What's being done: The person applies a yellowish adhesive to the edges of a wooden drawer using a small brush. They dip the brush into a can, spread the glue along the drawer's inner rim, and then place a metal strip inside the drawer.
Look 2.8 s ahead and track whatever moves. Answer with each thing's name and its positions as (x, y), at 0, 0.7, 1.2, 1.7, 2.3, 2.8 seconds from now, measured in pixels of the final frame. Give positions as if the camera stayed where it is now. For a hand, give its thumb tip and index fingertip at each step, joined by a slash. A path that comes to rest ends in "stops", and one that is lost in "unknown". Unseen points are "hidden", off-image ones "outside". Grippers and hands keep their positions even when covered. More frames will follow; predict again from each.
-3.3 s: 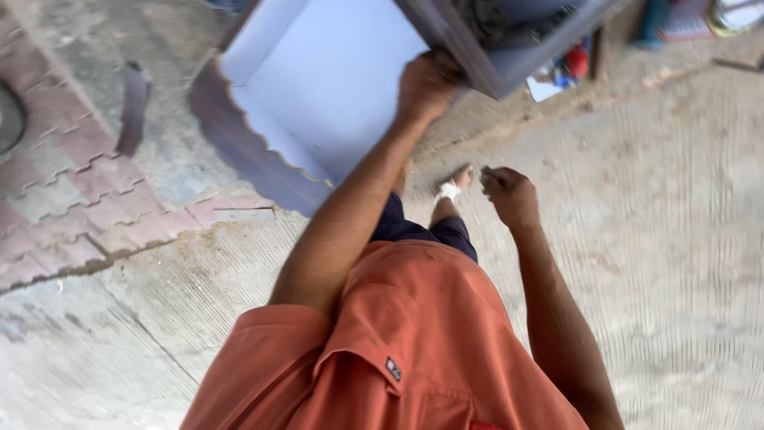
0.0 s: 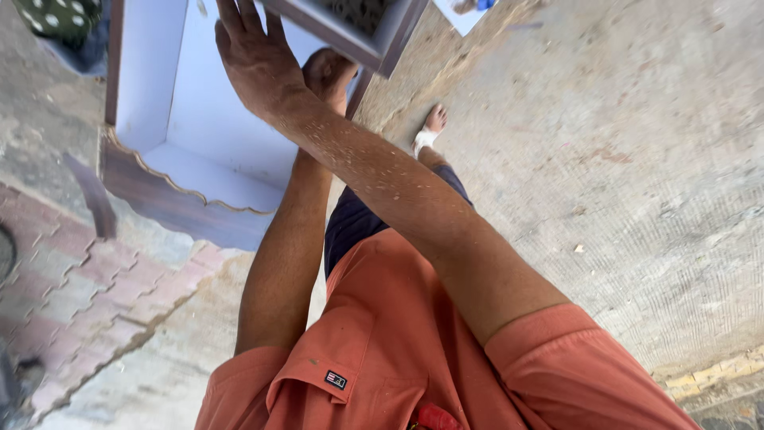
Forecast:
long brown laminate edge strip: hidden (503, 18) outside outside outside outside
left hand: (355, 52)/(349, 55) (478, 123)/(471, 120) (546, 13)/(536, 14) outside outside outside

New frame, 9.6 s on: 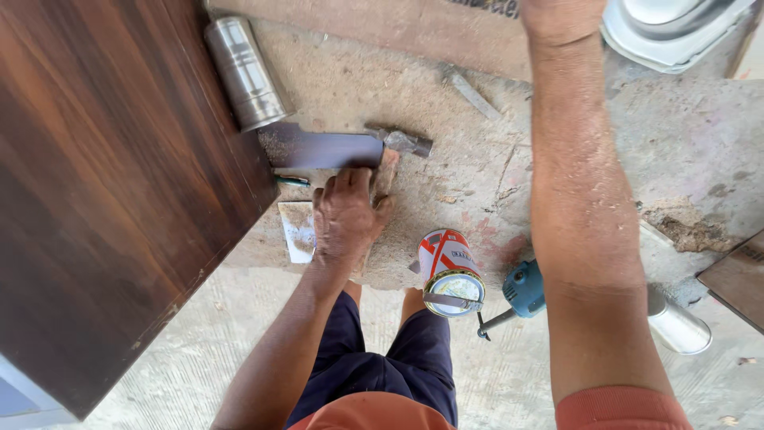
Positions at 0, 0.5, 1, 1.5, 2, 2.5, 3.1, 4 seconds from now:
wooden-handled hammer: (382, 191) (425, 264) hidden (375, 224) (391, 197) (359, 232) stops
left hand: (394, 196)/(369, 172) (399, 228)/(378, 149) outside (403, 169)/(405, 145) (434, 228)/(416, 178) (383, 280)/(379, 248) (299, 338)/(302, 300) outside

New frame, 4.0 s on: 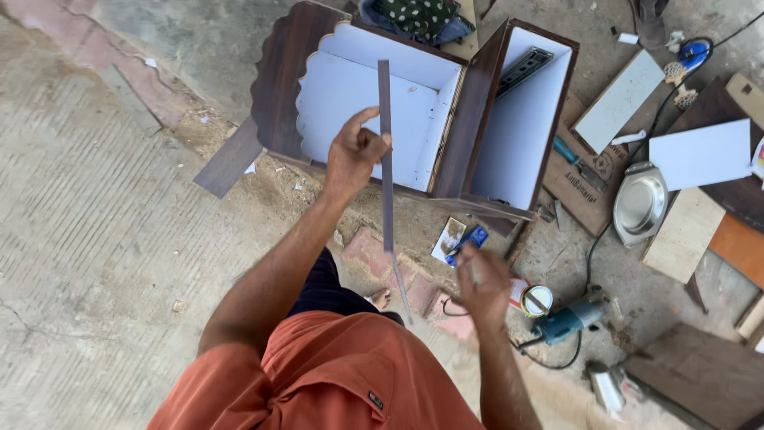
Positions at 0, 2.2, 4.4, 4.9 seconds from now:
right hand: (458, 259)/(464, 247) (371, 192)/(405, 172) (364, 198)/(379, 190) (355, 196)/(373, 187)

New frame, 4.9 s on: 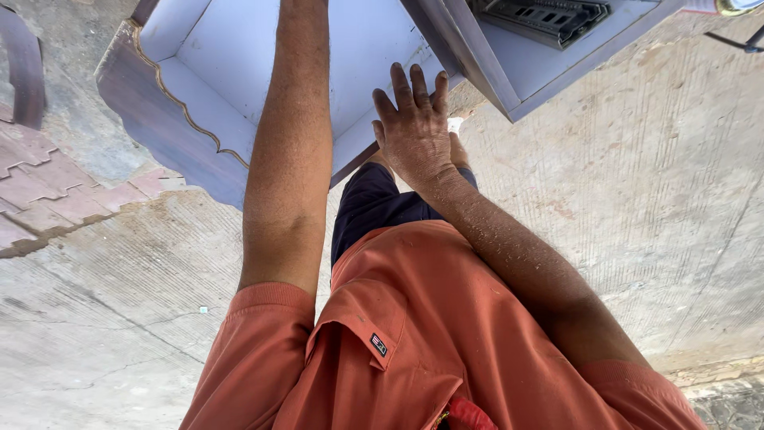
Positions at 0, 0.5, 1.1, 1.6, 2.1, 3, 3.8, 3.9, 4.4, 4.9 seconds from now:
long brown laminate edge strip: hidden outside (603, 138) outside outside outside outside outside outside hidden
right hand: (377, 123)/(380, 93) (414, 154)/(411, 135) (558, 165)/(571, 133) (748, 17)/outside outside outside outside outside outside outside

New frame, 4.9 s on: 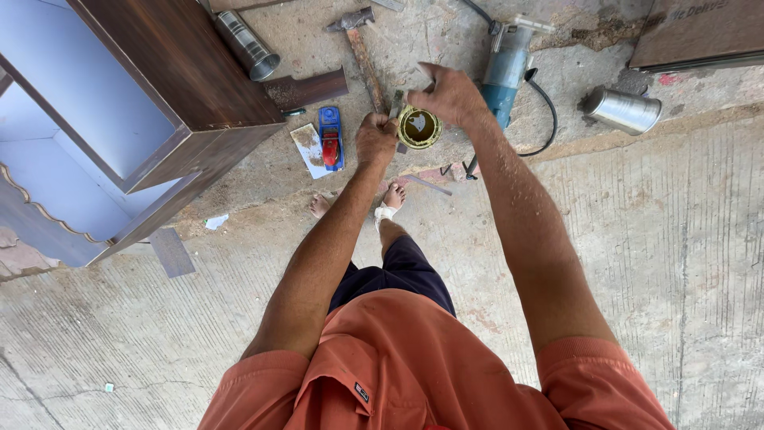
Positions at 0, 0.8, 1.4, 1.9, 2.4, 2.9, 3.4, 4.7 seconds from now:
long brown laminate edge strip: hidden hidden (439, 48) (431, 61) (434, 75) (455, 119) (453, 128) (462, 188)
flat metal glue spreader: (396, 105) (388, 110) (377, 108) (409, 126) (402, 125) (401, 140) (395, 134) (383, 140)
round adhesive can lid: (420, 98) (410, 82) (421, 99) stops
left hand: (401, 109)/(392, 112) (384, 108)/(387, 116) (370, 112)/(368, 118) (405, 127)/(399, 126) (398, 121)/(392, 117) (399, 130)/(395, 123) (384, 129)/(384, 115) (369, 130)/(368, 115)
right hand: (400, 94)/(418, 57) (370, 52)/(400, 31) (412, 59)/(421, 37) (411, 57)/(410, 72) (411, 69)/(411, 84) (444, 91)/(434, 106) (447, 109)/(433, 103) (468, 197)/(456, 182)

